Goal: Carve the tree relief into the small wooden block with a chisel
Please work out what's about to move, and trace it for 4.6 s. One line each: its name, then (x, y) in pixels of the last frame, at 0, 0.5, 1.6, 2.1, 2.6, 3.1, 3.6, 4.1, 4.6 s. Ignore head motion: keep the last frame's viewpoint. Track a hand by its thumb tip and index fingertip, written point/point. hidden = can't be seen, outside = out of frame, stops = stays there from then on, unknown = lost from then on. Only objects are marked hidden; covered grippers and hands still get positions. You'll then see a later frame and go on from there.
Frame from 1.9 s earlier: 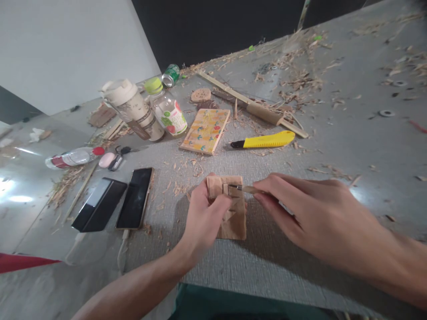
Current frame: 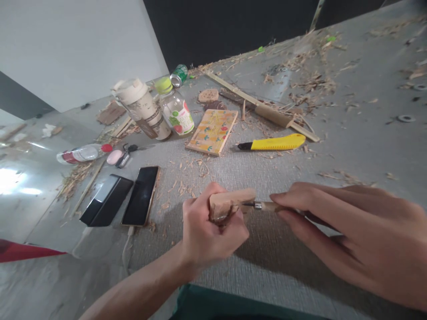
small carved wooden block: (231, 203) (232, 202) (242, 207) (244, 208) (243, 207) (243, 208) (239, 207) (234, 210) (236, 209)
left hand: (231, 213)/(224, 222) (235, 215)/(225, 221) (231, 218)/(229, 217) (229, 217)/(230, 217) (229, 219)/(232, 221) (227, 217)/(231, 218) (227, 218)/(229, 220) (218, 219)/(235, 214) (228, 219)/(235, 219)

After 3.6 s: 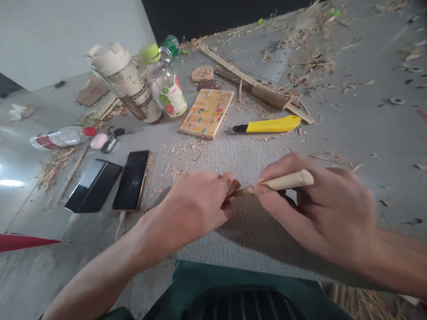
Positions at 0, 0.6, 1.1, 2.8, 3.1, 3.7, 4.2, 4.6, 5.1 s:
small carved wooden block: (234, 188) (229, 189) (231, 189) (210, 178) (225, 160) (233, 165) stops
wooden-handled carving chisel: (274, 185) (273, 184) hidden (283, 160) (278, 157) (271, 153) (270, 154) (269, 155) (267, 157)
left hand: (221, 199)/(223, 201) (212, 199)/(230, 193) (222, 199)/(229, 198) (203, 182)/(207, 192) (220, 164)/(217, 169) (227, 167)/(222, 170) (229, 169)/(222, 172) stops

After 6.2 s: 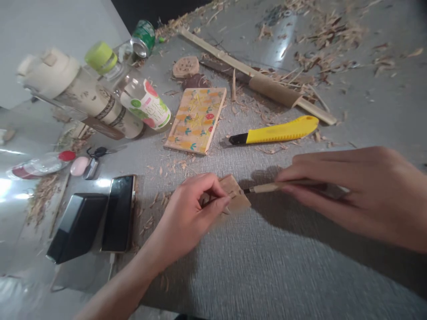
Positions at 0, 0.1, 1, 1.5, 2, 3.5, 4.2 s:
small carved wooden block: (230, 196) (228, 196) (222, 208) (265, 179) (247, 174) (249, 179) (256, 191)
wooden-handled carving chisel: (280, 186) (281, 186) (289, 159) (315, 143) (318, 155) (313, 177) (320, 184)
left hand: (225, 197)/(219, 208) (223, 196)/(218, 207) (211, 195)/(194, 161) (266, 163)/(261, 154) (245, 155)/(238, 148) (259, 181)/(244, 141) (268, 188)/(249, 164)
right hand: (285, 185)/(281, 191) (285, 186)/(279, 191) (292, 161)/(287, 174) (316, 153)/(292, 170) (316, 155)/(302, 164) (329, 178)/(319, 187) (338, 183)/(328, 189)

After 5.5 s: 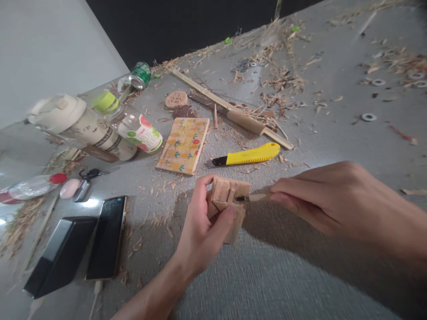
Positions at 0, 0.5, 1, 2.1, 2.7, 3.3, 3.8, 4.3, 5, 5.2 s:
small carved wooden block: (229, 206) (228, 206) (228, 207) (224, 210) (229, 213) (232, 218) (234, 221) (234, 224) (237, 227) (238, 224)
wooden-handled carving chisel: (269, 196) (268, 197) (267, 198) (262, 208) (268, 211) (271, 217) stops
left hand: (237, 203)/(222, 182) (238, 203)/(221, 180) (237, 202)/(224, 183) (229, 204)/(217, 185) (239, 215)/(224, 192) (239, 207)/(238, 195) (242, 209)/(240, 197) (242, 211)/(242, 199) (250, 217)/(251, 207) (250, 223)/(248, 205)
right hand: (274, 195)/(280, 205) (275, 193)/(282, 205) (273, 196)/(277, 205) (279, 214)/(293, 232) (276, 216)/(299, 228) (277, 220)/(296, 228) (277, 220)/(284, 224) (276, 216)/(299, 228) (279, 217)/(300, 229) (279, 215)/(301, 226)

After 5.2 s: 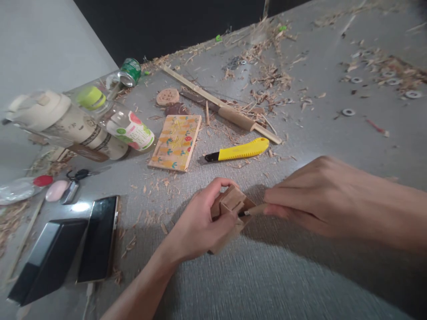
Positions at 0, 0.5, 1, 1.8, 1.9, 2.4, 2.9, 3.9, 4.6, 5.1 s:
small carved wooden block: (230, 216) (229, 212) (225, 209) (221, 199) (221, 199) (220, 202) (219, 204) (221, 200) (221, 198) (220, 207)
wooden-handled carving chisel: (263, 209) (265, 206) (263, 200) (250, 189) (251, 188) (256, 185) (254, 187) (250, 193) stops
left hand: (241, 214)/(240, 198) (234, 213)/(228, 207) (232, 204)/(225, 201) (219, 184)/(214, 176) (216, 183)/(213, 177) (217, 181)/(218, 184) (214, 182)/(216, 186) (214, 183)/(205, 181) (215, 183)/(202, 182) (210, 182)/(211, 180)
right hand: (267, 205)/(288, 214) (269, 204)/(287, 213) (269, 199)/(280, 207) (260, 192)/(261, 198) (260, 191)/(262, 198) (265, 187)/(265, 193) (262, 189)/(261, 195) (259, 194)/(257, 202) (253, 196)/(261, 213) (261, 194)/(258, 203)

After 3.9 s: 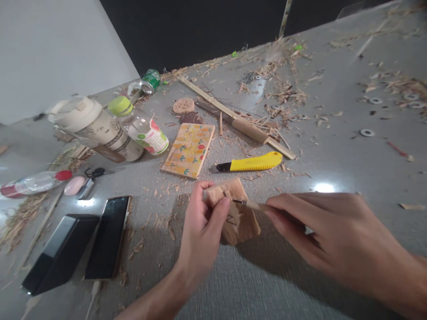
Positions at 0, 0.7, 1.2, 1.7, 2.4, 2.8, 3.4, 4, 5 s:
small carved wooden block: (234, 212) (234, 210) (232, 218) (235, 217) (236, 224) (235, 222) (234, 227) (234, 226) (235, 258)
wooden-handled carving chisel: (264, 208) (263, 210) (262, 207) (258, 195) (250, 190) (258, 193) (244, 203) (242, 205) (223, 226)
left hand: (227, 194)/(217, 190) (229, 194)/(215, 191) (224, 193)/(225, 191) (220, 195)/(218, 196) (227, 200)/(223, 197) (225, 200)/(222, 197) (225, 200)/(220, 201) (227, 200)/(225, 203) (216, 242)/(226, 234)
right hand: (274, 210)/(271, 217) (269, 212)/(275, 229) (276, 210)/(273, 219) (249, 193)/(249, 204) (238, 194)/(243, 206) (243, 198)/(244, 206) (241, 200)/(233, 207) (245, 204)/(231, 212) (234, 229)/(234, 235)

